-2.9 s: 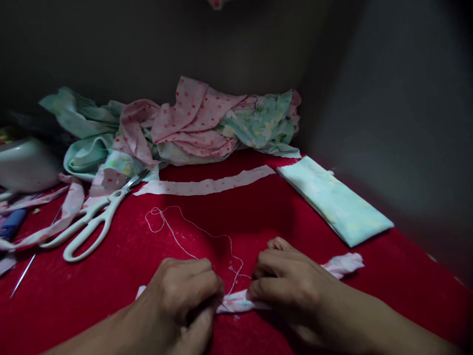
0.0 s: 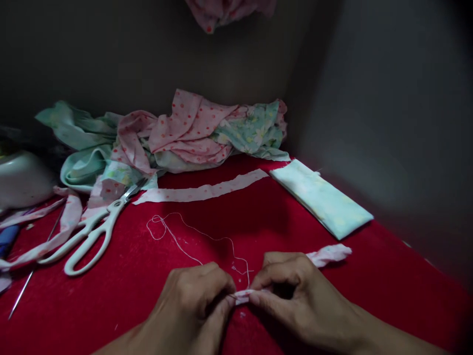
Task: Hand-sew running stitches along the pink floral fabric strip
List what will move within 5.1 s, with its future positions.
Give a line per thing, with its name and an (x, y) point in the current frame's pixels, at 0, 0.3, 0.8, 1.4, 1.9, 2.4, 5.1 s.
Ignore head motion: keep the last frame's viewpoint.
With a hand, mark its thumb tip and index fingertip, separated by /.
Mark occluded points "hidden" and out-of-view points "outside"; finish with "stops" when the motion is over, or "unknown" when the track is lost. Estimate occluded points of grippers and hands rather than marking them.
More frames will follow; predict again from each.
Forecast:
sewing needle with white thread: (233, 295) (218, 266) (235, 298) (234, 294) (235, 295) (237, 295) (210, 240)
left hand: (228, 295)/(234, 313) (215, 270)/(229, 266) (228, 299)/(241, 320) (220, 295)/(235, 322) (221, 295)/(235, 325) (226, 292)/(234, 324) (220, 250)/(224, 241)
right hand: (249, 297)/(250, 304) (251, 297)/(251, 304) (248, 297)/(244, 303) (248, 301)/(244, 306) (250, 300)/(243, 304) (252, 290)/(246, 300) (254, 291)/(239, 299)

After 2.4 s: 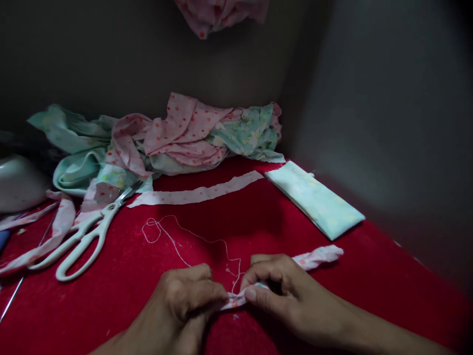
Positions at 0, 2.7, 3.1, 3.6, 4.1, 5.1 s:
sewing needle with white thread: (230, 298) (203, 243) (236, 278) (161, 194) (205, 244) (240, 294)
left hand: (218, 294)/(227, 327) (213, 253)/(218, 244) (235, 275)/(228, 296) (170, 203)/(156, 211) (206, 241)/(203, 241) (226, 303)/(239, 325)
right hand: (245, 292)/(239, 303) (247, 293)/(232, 301) (247, 296)/(229, 300) (246, 293)/(232, 300) (245, 291)/(235, 302) (249, 295)/(245, 300)

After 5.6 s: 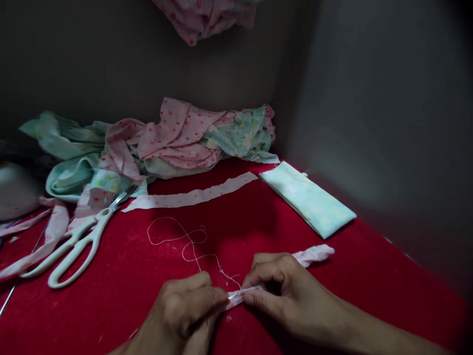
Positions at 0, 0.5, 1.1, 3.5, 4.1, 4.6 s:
sewing needle with white thread: (232, 296) (232, 296) (231, 295) (222, 272) (130, 182) (85, 166)
left hand: (220, 302)/(230, 329) (221, 298)/(230, 327) (219, 298)/(234, 321) (221, 273)/(231, 283) (133, 184)/(131, 187) (110, 169)/(100, 167)
right hand: (241, 294)/(237, 300) (244, 295)/(237, 304) (244, 295)/(237, 301) (248, 299)/(229, 310) (247, 300)/(228, 306) (245, 297)/(229, 303)

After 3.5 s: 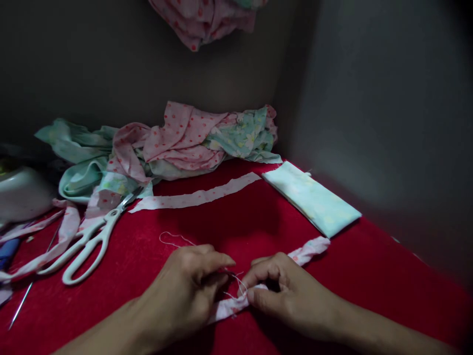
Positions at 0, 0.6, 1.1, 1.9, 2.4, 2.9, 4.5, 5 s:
pink floral fabric strip: (242, 302) (242, 302) (242, 303) (250, 298) (250, 297) (250, 299) (250, 294) (241, 301)
sewing needle with white thread: (227, 270) (137, 184) (96, 169) (241, 300) (242, 296) (243, 297) (235, 290) (228, 278)
left hand: (226, 271)/(236, 281) (140, 185)/(139, 189) (119, 172)/(110, 169) (232, 299)/(246, 321) (233, 298)/(249, 324) (232, 296)/(246, 323) (232, 259)/(228, 283) unknown
right hand: (252, 297)/(234, 308) (251, 298)/(233, 303) (249, 295)/(234, 301) (257, 300)/(248, 302) (257, 297)/(247, 299) (256, 295)/(248, 298) (246, 298)/(241, 306) (248, 299)/(240, 305)

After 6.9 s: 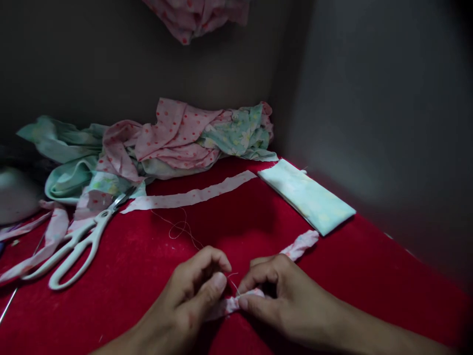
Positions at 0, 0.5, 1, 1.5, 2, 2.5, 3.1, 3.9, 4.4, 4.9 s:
pink floral fabric strip: (235, 304) (245, 301) (245, 301) (244, 303) (244, 305) (244, 307) (237, 302) (248, 296) (236, 305) (234, 305)
sewing needle with white thread: (226, 276) (235, 301) (239, 300) (239, 302) (239, 300) (239, 300) (234, 291) (243, 299) (227, 278) (216, 261)
left hand: (233, 273)/(230, 284) (219, 302)/(233, 326) (228, 300)/(241, 325) (221, 303)/(236, 328) (227, 297)/(243, 321) (228, 302)/(245, 324) (227, 290)/(239, 298) (239, 303)/(238, 330) unknown
right hand: (244, 304)/(235, 308) (253, 300)/(246, 302) (257, 300)/(247, 305) (255, 301)/(245, 303) (254, 303)/(243, 308) (250, 306)/(241, 313) (239, 298)/(238, 305) (239, 304)/(237, 311) (243, 299)/(237, 306) (243, 298)/(237, 308)

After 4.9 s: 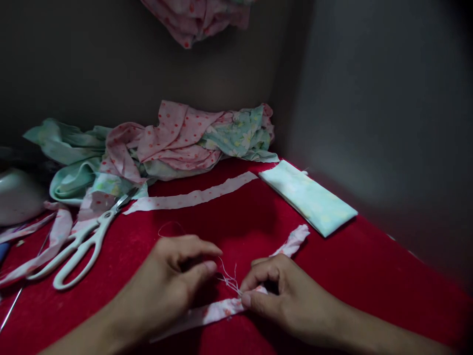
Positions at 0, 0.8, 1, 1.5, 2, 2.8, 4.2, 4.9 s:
pink floral fabric strip: (236, 305) (237, 305) (236, 306) (245, 298) (223, 340) (219, 319) (221, 316) (220, 320)
sewing needle with white thread: (218, 261) (127, 182) (105, 176) (227, 286) (221, 294) (209, 311) (212, 314) (216, 315)
left hand: (217, 259)/(225, 262) (141, 188)/(139, 190) (113, 175)/(110, 183) (224, 296)/(225, 316) unknown
right hand: (245, 299)/(239, 308) (244, 300)/(236, 307) (244, 300)/(237, 308) (254, 294)/(249, 300) (237, 321)/(231, 334) (226, 317)/(225, 327) (228, 313)/(223, 324) (227, 315)/(219, 326)

